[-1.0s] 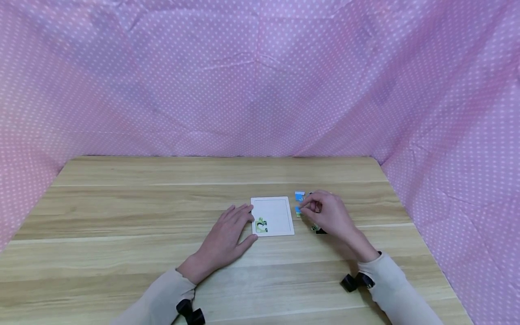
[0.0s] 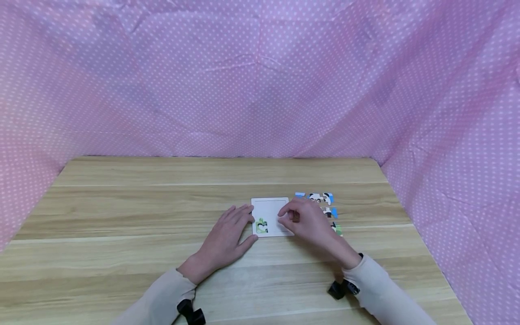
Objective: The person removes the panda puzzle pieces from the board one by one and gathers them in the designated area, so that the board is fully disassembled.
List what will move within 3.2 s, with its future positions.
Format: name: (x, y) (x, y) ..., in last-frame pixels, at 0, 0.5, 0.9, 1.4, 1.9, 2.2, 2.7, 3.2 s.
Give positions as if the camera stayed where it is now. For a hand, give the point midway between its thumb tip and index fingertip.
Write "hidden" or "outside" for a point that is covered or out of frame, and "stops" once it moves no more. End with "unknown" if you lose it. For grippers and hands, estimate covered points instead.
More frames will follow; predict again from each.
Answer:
green and white corner puzzle piece: (262, 226) (262, 226) (262, 226) (262, 226) (270, 223) (277, 222) (294, 222) hidden
right hand: (277, 221) (267, 226) (263, 226) (264, 225) (273, 222) (280, 222) (298, 223) unknown

